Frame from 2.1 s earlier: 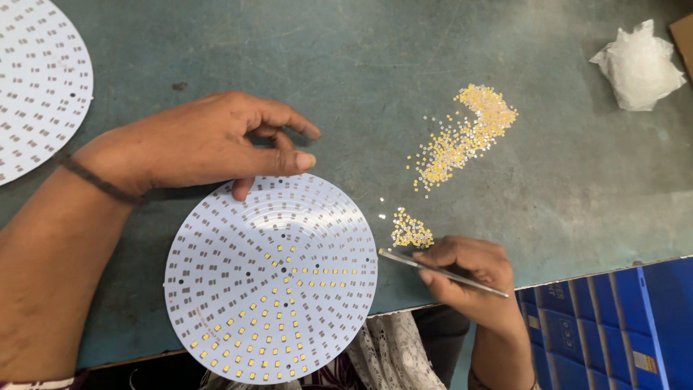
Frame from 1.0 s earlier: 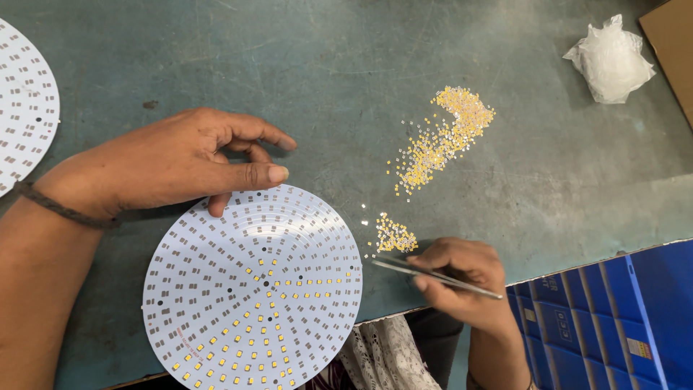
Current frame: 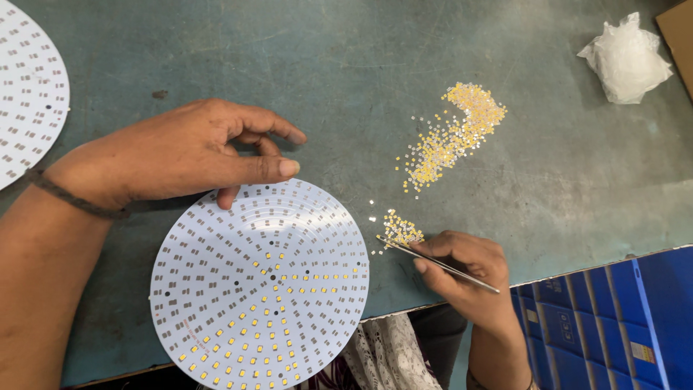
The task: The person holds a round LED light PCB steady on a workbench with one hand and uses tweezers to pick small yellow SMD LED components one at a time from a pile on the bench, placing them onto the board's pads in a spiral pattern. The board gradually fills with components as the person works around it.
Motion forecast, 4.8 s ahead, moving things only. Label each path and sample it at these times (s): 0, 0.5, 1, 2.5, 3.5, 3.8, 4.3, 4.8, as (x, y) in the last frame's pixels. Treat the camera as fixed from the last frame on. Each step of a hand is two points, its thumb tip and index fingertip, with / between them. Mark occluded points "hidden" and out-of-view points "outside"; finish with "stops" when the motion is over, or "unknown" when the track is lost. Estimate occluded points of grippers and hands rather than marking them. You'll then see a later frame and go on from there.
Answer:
metal tweezers: (439, 264) (434, 274) (454, 259) (435, 290) (464, 284) (452, 300) (443, 295) (426, 289)
right hand: (417, 262)/(422, 252) (411, 280)/(418, 270) (430, 249)/(436, 248) (410, 291)/(420, 284) (441, 266)/(451, 260) (427, 289)/(441, 286) (419, 291)/(432, 285) (402, 294)/(412, 283)

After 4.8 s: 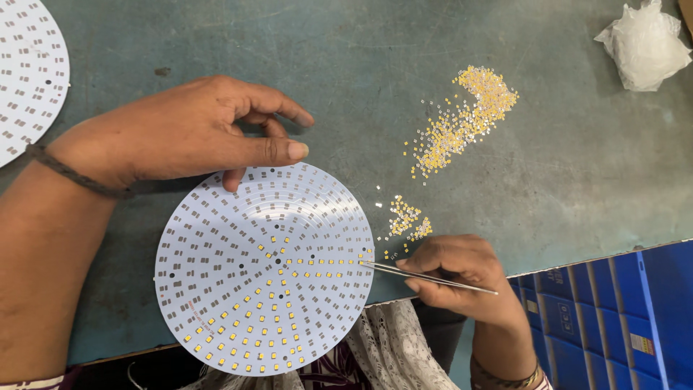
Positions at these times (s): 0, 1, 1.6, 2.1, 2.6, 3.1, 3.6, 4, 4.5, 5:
metal tweezers: (430, 277) (449, 273) (445, 283) (452, 279) (449, 278) (450, 276) (452, 275) (434, 287) (474, 274) (463, 282)
small yellow LED chip: hidden (384, 256) (379, 267) (367, 273) (367, 273) (367, 273) (367, 273) hidden hidden hidden
right hand: (405, 282)/(416, 271) (425, 273)/(433, 261) (421, 283)/(431, 276) (427, 283)/(435, 274) (426, 277)/(435, 267) (428, 274)/(438, 267) (429, 273)/(441, 267) (410, 288)/(420, 279) (447, 269)/(457, 262) (440, 276)/(448, 271)

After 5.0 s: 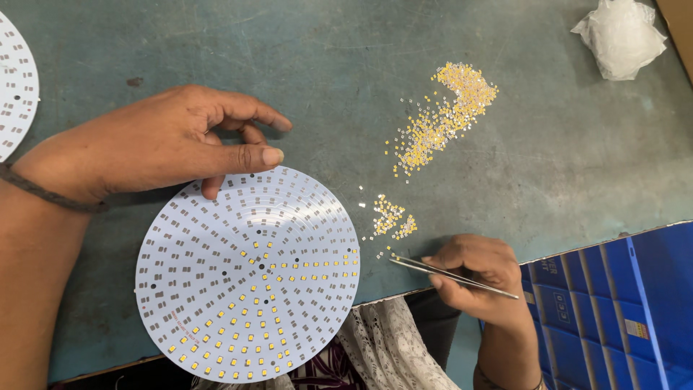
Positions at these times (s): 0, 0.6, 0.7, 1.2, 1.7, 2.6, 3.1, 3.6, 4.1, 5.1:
metal tweezers: (454, 277) (418, 292) (410, 288) (415, 286) (399, 290) (446, 281) (418, 300) (436, 298) (446, 292) (409, 307)
small yellow LED chip: hidden hidden hidden hidden hidden (387, 257) (350, 283) stops
small yellow LED chip: hidden hidden hidden hidden hidden hidden hidden (388, 258) (388, 258) (342, 284)
left hand: (279, 163)/(280, 133) (278, 163)/(287, 133) (280, 165)/(286, 131) (280, 163)/(287, 130) (284, 162)/(288, 128) (264, 157)/(269, 133) (268, 159)/(277, 130) (262, 160)/(272, 132) (256, 160)/(268, 133) (271, 163)/(279, 131)
right hand: (431, 273)/(439, 268) (391, 293)/(402, 283) (385, 291)/(396, 282) (388, 288)/(397, 275) (372, 291)/(379, 279) (422, 278)/(435, 275) (391, 297)/(406, 292) (411, 295)/(423, 289) (422, 287)/(436, 282) (378, 301)/(396, 296)

